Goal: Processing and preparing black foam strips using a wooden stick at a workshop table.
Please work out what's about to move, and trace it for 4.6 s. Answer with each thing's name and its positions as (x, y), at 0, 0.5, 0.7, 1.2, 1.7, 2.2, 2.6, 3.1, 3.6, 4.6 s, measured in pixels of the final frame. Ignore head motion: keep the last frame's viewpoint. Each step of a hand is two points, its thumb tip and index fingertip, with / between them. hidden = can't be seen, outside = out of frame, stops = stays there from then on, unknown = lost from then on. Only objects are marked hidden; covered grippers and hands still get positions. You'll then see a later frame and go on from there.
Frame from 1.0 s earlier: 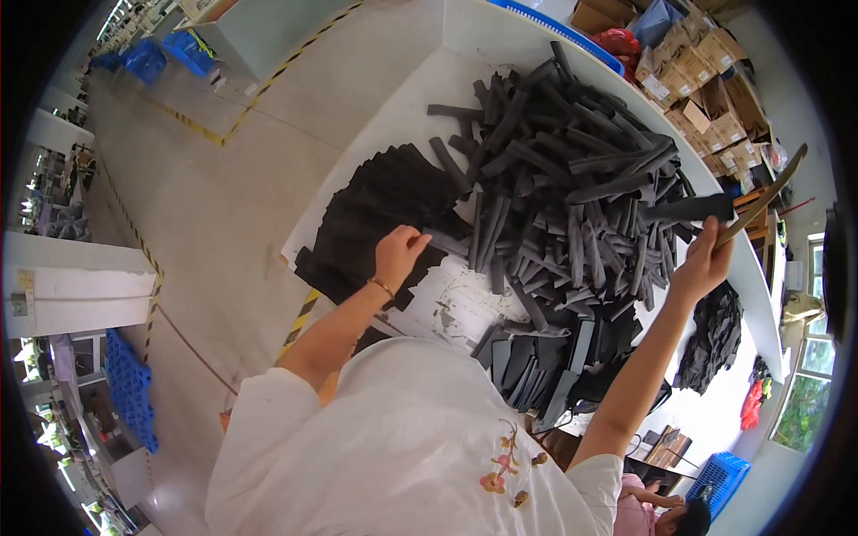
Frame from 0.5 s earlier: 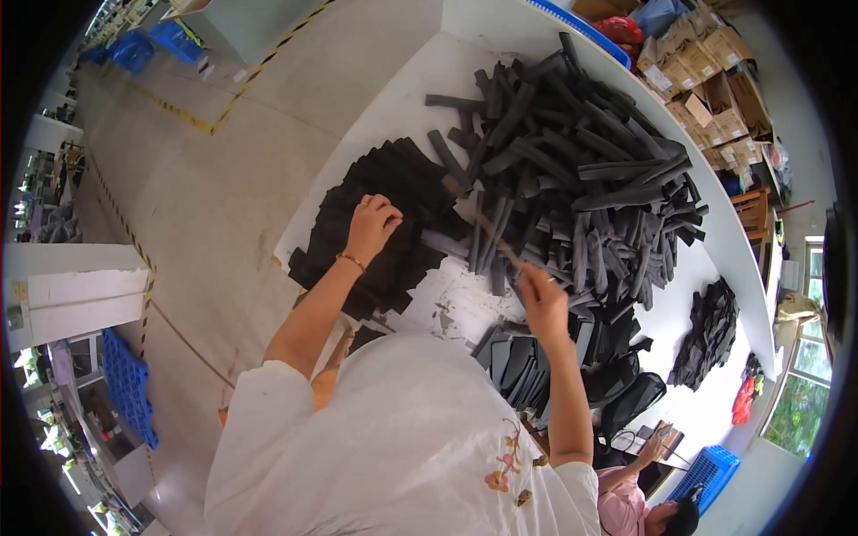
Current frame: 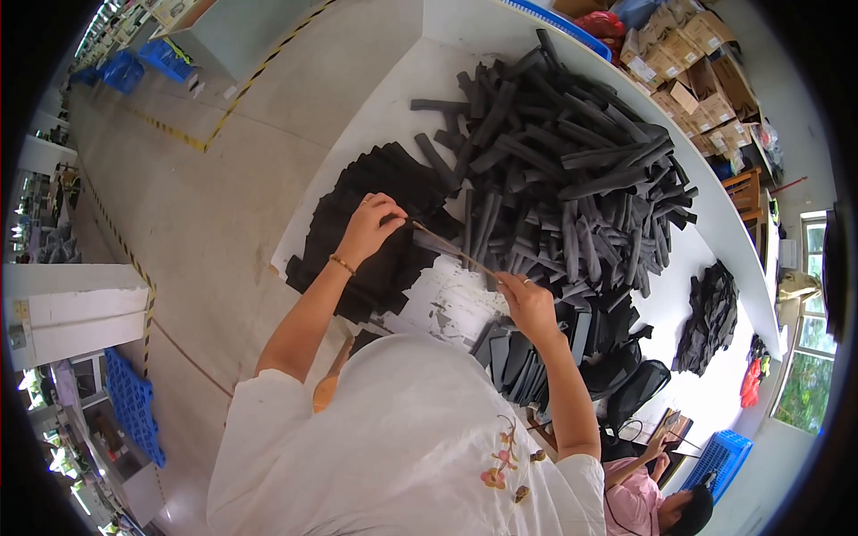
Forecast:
flat wooden stick: (464, 238) (454, 252) (447, 256) (447, 285) (462, 287) (462, 291) (488, 288) (482, 230) (511, 209) (686, 168)
black foam strip with gray reverse: (404, 220) (439, 241) (444, 254) (434, 260) (452, 252) (438, 237) (418, 213) (459, 293) (475, 295) (590, 217)
left hand: (402, 221)/(401, 217) (471, 274)/(469, 271) (435, 232)/(415, 207) (433, 219)/(440, 225) (458, 204)/(460, 213) (424, 198)/(437, 207) (408, 155)/(408, 164) (423, 170)/(447, 176) (485, 254)/(492, 260) (467, 321)/(462, 339)

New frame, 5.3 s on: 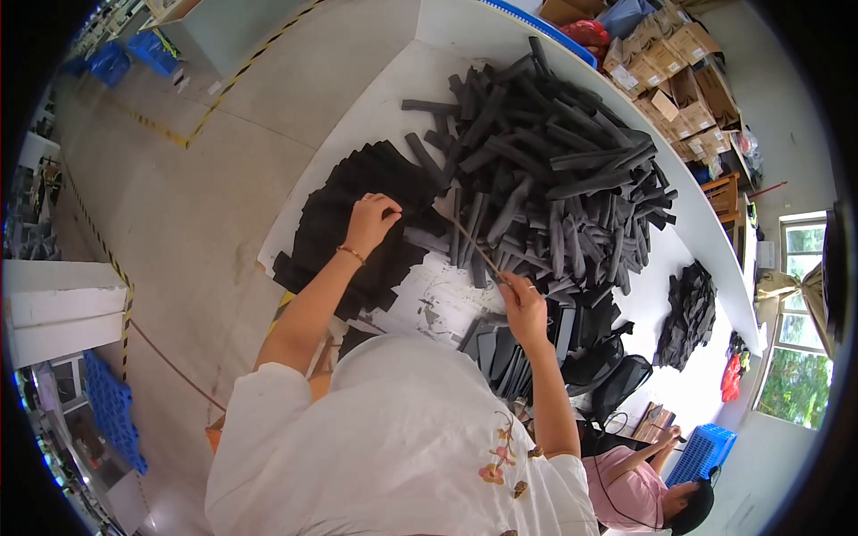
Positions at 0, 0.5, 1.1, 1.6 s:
flat wooden stick: (472, 243) (460, 254) (454, 262) (420, 259)
black foam strip: hidden (398, 222) (397, 229) (416, 256)
left hand: (396, 215)/(395, 209) (392, 229)/(393, 220) (393, 239)/(390, 230) (405, 227)/(395, 206)
right hand: (506, 285)/(509, 274) (507, 292)/(507, 281) (500, 297)/(501, 286) (450, 302)/(444, 295)

